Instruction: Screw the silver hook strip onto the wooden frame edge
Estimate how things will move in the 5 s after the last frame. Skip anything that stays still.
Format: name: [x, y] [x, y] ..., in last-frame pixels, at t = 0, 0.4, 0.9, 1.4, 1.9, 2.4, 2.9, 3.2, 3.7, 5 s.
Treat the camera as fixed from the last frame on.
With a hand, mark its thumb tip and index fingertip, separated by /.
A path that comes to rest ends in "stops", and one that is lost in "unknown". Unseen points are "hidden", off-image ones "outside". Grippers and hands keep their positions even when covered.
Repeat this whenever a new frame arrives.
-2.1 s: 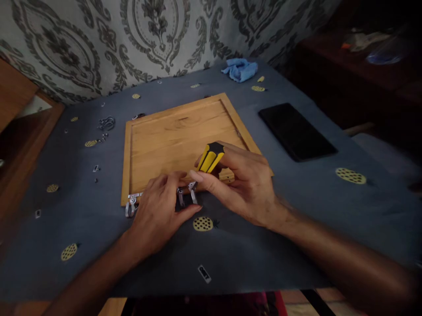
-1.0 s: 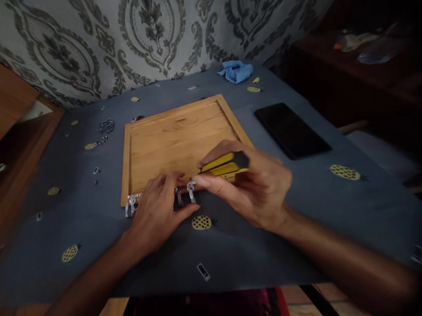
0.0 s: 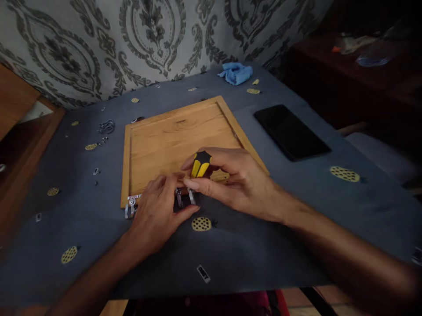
yellow and black screwdriver: [199, 169] [196, 177] [207, 162] [200, 167] [198, 174] [202, 162] [198, 167] [198, 171] [194, 167] [220, 153]
right hand: [183, 185]/[190, 183] [180, 188]/[197, 186] [190, 170]/[203, 175] [184, 177]/[200, 182] [182, 188]/[192, 191] [186, 174]/[191, 178] [182, 182]/[193, 184] [179, 186]/[192, 186] [181, 185]/[189, 185] [191, 164]/[203, 171]

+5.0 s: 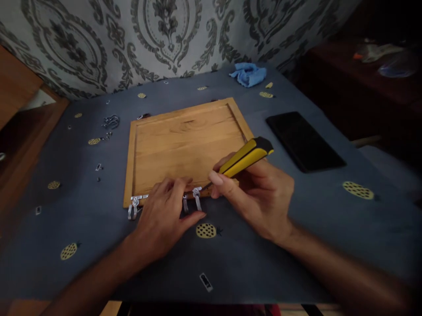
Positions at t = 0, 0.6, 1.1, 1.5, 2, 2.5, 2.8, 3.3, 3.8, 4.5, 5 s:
yellow and black screwdriver: [237, 163] [220, 169] [212, 176] [209, 190] [203, 193] [232, 189] [227, 186] [230, 176] [231, 170] [199, 170] [215, 194]
left hand: [200, 209]/[193, 184] [200, 210]/[192, 186] [199, 210]/[191, 188] [200, 210]/[191, 189] [201, 209]/[192, 192] [198, 209]/[192, 188] [198, 209]/[192, 188] [194, 210]/[188, 183] [81, 216]/[70, 200] [81, 237]/[83, 226] [153, 282]/[157, 270]
right hand: [205, 172]/[216, 180] [197, 180]/[205, 186] [196, 187]/[195, 187] [204, 196]/[191, 183] [190, 192]/[190, 187] [228, 186]/[219, 181] [221, 181]/[213, 178] [231, 166]/[225, 170] [239, 153]/[240, 163] [209, 163]/[211, 159] [231, 208]/[226, 194]

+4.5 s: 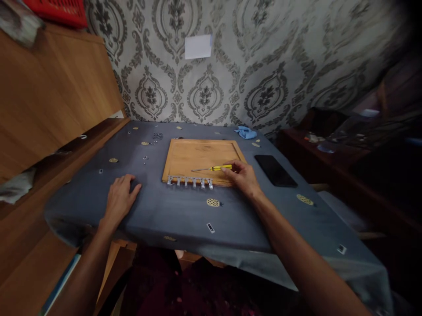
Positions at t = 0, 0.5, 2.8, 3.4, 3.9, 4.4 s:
yellow and black screwdriver: [216, 169] [226, 177] [235, 242] [195, 152] [188, 151] [189, 151]
left hand: [140, 183]/[138, 180] [182, 215]/[185, 211] [178, 244]/[193, 239] [142, 147]/[140, 145] [154, 141]/[153, 138] unknown
right hand: [223, 163]/[223, 164] [234, 182]/[231, 179] [256, 252]/[245, 240] [197, 154]/[199, 157] [195, 153]/[194, 156] [196, 153]/[194, 157]

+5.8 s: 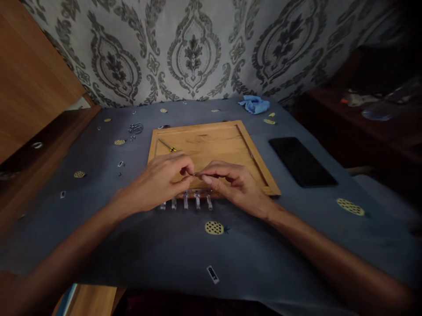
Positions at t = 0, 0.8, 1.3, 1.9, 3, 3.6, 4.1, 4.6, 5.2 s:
left hand: [188, 174]/[189, 178] [130, 163]/[132, 166] [130, 133]/[128, 127] [133, 133]/[131, 128] [137, 179]/[144, 180] [135, 181]/[144, 181] [104, 168]/[113, 158] [110, 175]/[120, 158] [126, 162]/[130, 162]
right hand: [202, 177]/[196, 181] [204, 172]/[203, 177] [216, 161]/[214, 165] [215, 163]/[215, 169] unknown

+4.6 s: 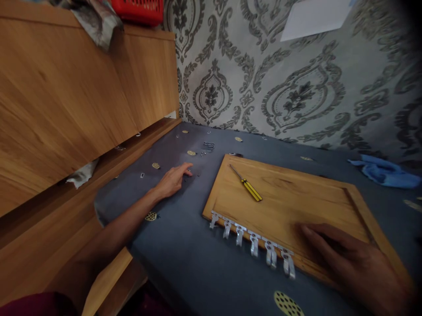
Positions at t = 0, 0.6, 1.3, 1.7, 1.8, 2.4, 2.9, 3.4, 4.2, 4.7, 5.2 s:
silver metal hook: hidden hidden hidden hidden hidden hidden hidden hidden hidden [206, 142] [224, 176]
left hand: [180, 177]/[193, 166] [196, 172]/[198, 173] [197, 174]/[200, 177] [196, 174]/[201, 177] [196, 175]/[201, 177] [201, 175]/[200, 178] [203, 176]/[200, 176] [197, 166]/[199, 166] unknown
right hand: [302, 231]/[297, 230] [302, 229]/[295, 228] [305, 229]/[298, 231] [303, 229]/[298, 230] [302, 230]/[297, 230] [307, 229]/[298, 232] [310, 231]/[300, 234] [308, 229]/[298, 233] [309, 226]/[297, 230] [309, 227]/[298, 231] [312, 230]/[302, 234]

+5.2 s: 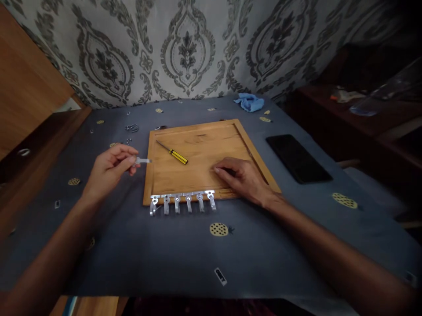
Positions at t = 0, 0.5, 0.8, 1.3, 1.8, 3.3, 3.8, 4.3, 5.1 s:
silver metal hook: [140, 161] [204, 233] [226, 216] [227, 200] [226, 199] stops
left hand: [138, 158]/[138, 155] [198, 216]/[206, 212] [209, 200]/[215, 192] [215, 212]/[220, 185] [224, 213]/[224, 184] [222, 210]/[225, 184] [222, 209]/[223, 182] [222, 209]/[223, 184] [224, 213]/[221, 180]
right hand: [215, 169]/[212, 175] [216, 250]/[212, 253] [233, 234]/[233, 239] [229, 209]/[228, 213] [228, 210]/[225, 216] [227, 208]/[225, 216] [228, 207]/[225, 217] stops

